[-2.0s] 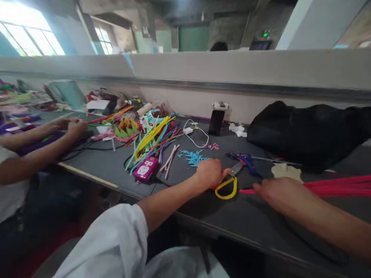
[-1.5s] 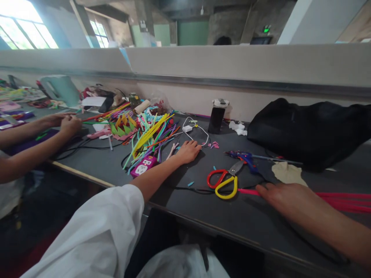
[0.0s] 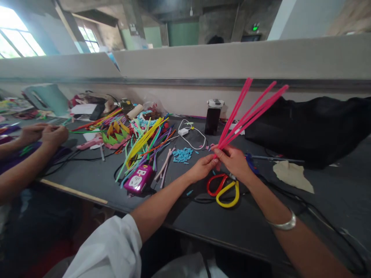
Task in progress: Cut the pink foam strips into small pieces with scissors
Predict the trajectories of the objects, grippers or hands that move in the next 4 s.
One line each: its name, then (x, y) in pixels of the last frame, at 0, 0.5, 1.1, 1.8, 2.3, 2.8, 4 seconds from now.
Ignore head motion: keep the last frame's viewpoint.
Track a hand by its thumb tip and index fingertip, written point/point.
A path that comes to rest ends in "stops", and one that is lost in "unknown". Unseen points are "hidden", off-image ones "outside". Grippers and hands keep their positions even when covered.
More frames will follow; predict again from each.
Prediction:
bundle of long pink strips: (241, 122) (232, 131) (246, 128) (227, 131) (229, 129) (219, 131) (214, 131)
left hand: (221, 160)/(220, 167) (210, 165)/(215, 160) (209, 168)/(210, 168) (197, 193)/(194, 188) (184, 169)/(188, 170) (196, 163)/(196, 161) (216, 158)/(212, 161)
right hand: (216, 149)/(213, 149) (219, 154)/(217, 156) (228, 151)/(226, 152) (217, 160)/(218, 154) (216, 162)/(217, 156) (214, 164)/(214, 157) (211, 167)/(209, 167)

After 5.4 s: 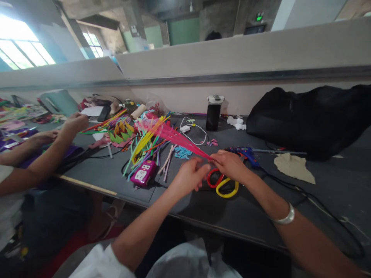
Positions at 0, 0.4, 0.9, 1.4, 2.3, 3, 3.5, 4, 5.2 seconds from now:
bundle of long pink strips: (177, 139) (153, 215) (150, 216) (161, 214) (169, 250) (170, 247) (167, 247) (173, 238) (174, 235)
red and yellow scissors: (225, 181) (225, 181) (231, 177) (240, 199) (265, 230) (256, 235) (259, 224) (240, 216) (253, 211)
left hand: (210, 168)/(209, 168) (198, 200)/(206, 184) (186, 189)/(191, 191) (198, 197)/(201, 200) (205, 198)/(210, 212) (212, 206)/(212, 221) (208, 198)/(209, 213) (215, 190)/(216, 205) (216, 196)/(217, 210)
right hand: (211, 160)/(212, 165) (205, 188)/(204, 194) (216, 186)/(221, 179) (239, 204)/(254, 194) (250, 238)/(250, 213) (249, 246)/(240, 221) (254, 233)/(245, 218) (232, 238)/(226, 221) (240, 222)/(236, 208)

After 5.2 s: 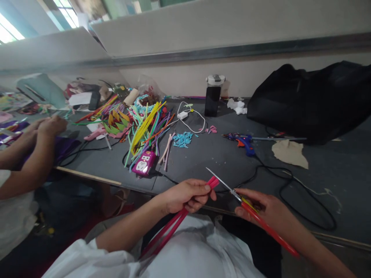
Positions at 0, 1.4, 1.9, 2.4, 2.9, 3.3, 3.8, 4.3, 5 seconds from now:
bundle of long pink strips: (175, 222) (178, 224) (182, 218) (182, 213) (181, 212) (181, 213) (179, 229) (178, 237) (176, 224)
red and yellow scissors: (246, 206) (233, 210) (232, 197) (231, 193) (232, 193) (233, 194) (244, 189) (238, 200) (245, 198)
left hand: (213, 187)/(213, 199) (213, 180)/(212, 190) (219, 173)/(216, 183) (219, 172)/(215, 179) (220, 173)/(214, 179) (217, 173)/(214, 179) (224, 193)/(218, 204) (223, 205)/(222, 219) (216, 182)/(211, 192)
right hand: (234, 207)/(231, 193) (221, 215)/(220, 200) (217, 189)/(220, 197) (215, 183)/(222, 193) (214, 184)/(222, 191) (216, 182)/(224, 193) (226, 195)/(231, 177) (222, 203)/(224, 183) (232, 194)/(228, 187)

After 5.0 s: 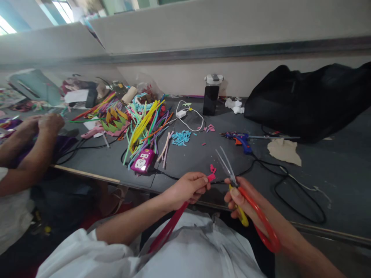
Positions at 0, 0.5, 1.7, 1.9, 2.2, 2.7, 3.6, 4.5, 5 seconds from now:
bundle of long pink strips: (176, 219) (178, 215) (173, 204) (173, 203) (172, 201) (170, 210) (174, 223) (179, 220) (179, 217)
red and yellow scissors: (241, 193) (230, 208) (229, 196) (229, 195) (228, 192) (243, 187) (237, 198) (232, 211) (232, 209)
left hand: (214, 178)/(209, 188) (217, 176)/(212, 186) (219, 170)/(212, 180) (219, 169)/(212, 179) (218, 171)/(211, 179) (217, 181)/(212, 190) (224, 201)/(219, 215) (218, 178)/(214, 188) (219, 176)/(214, 188)
right hand: (230, 189)/(225, 184) (217, 199)/(216, 197) (214, 187)/(216, 194) unknown

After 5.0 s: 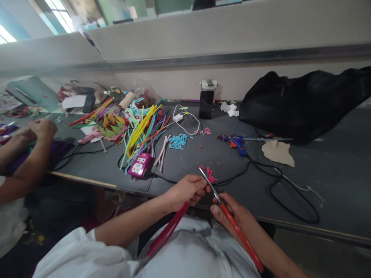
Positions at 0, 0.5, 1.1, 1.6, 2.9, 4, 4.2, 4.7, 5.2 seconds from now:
bundle of long pink strips: (174, 221) (174, 215) (175, 207) (174, 209) (126, 208) hidden hidden (177, 222) (176, 232)
red and yellow scissors: (226, 212) (226, 204) (226, 194) (226, 195) (256, 192) (268, 190) (261, 190) (243, 190) (227, 200)
left hand: (214, 179)/(209, 191) (214, 178)/(210, 187) (213, 172)/(208, 179) (212, 175)/(208, 180) (168, 153)/(167, 153) (205, 149)/(203, 146) (206, 168)/(205, 170) (216, 199)/(223, 203) (216, 211)/(218, 208)
right hand: (212, 206)/(212, 206) (212, 197)/(214, 202) (210, 189)/(216, 196) (209, 191)/(217, 199) (244, 184)/(241, 178) (256, 185)/(257, 177) (253, 192)/(255, 179) (232, 195)/(236, 174) (221, 205)/(221, 183)

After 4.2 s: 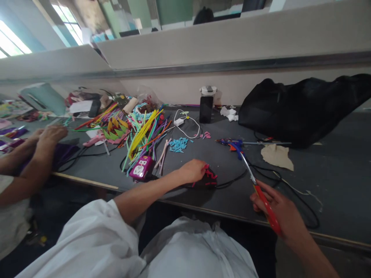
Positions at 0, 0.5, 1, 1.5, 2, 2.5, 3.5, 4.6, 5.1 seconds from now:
bundle of long pink strips: hidden (175, 222) (174, 232) (175, 231) (172, 233) (173, 224) (176, 223) (181, 213) (180, 208)
red and yellow scissors: (259, 193) (239, 192) (224, 201) (228, 200) (229, 198) (239, 202) (232, 220) hidden (225, 197)
left hand: (205, 170)/(205, 173) (213, 200)/(220, 204) (213, 212)/(215, 209) (214, 211)/(217, 208) (220, 207)/(218, 210) (208, 191)/(206, 201) (208, 187)/(209, 194) (212, 180)/(212, 187) (211, 177)/(210, 184)
right hand: (250, 194)/(253, 182) (229, 196)/(234, 176) (218, 206)/(219, 185) (217, 205)/(221, 183) (219, 203)/(222, 184) (229, 201)/(231, 186) (221, 218)/(221, 210) unknown

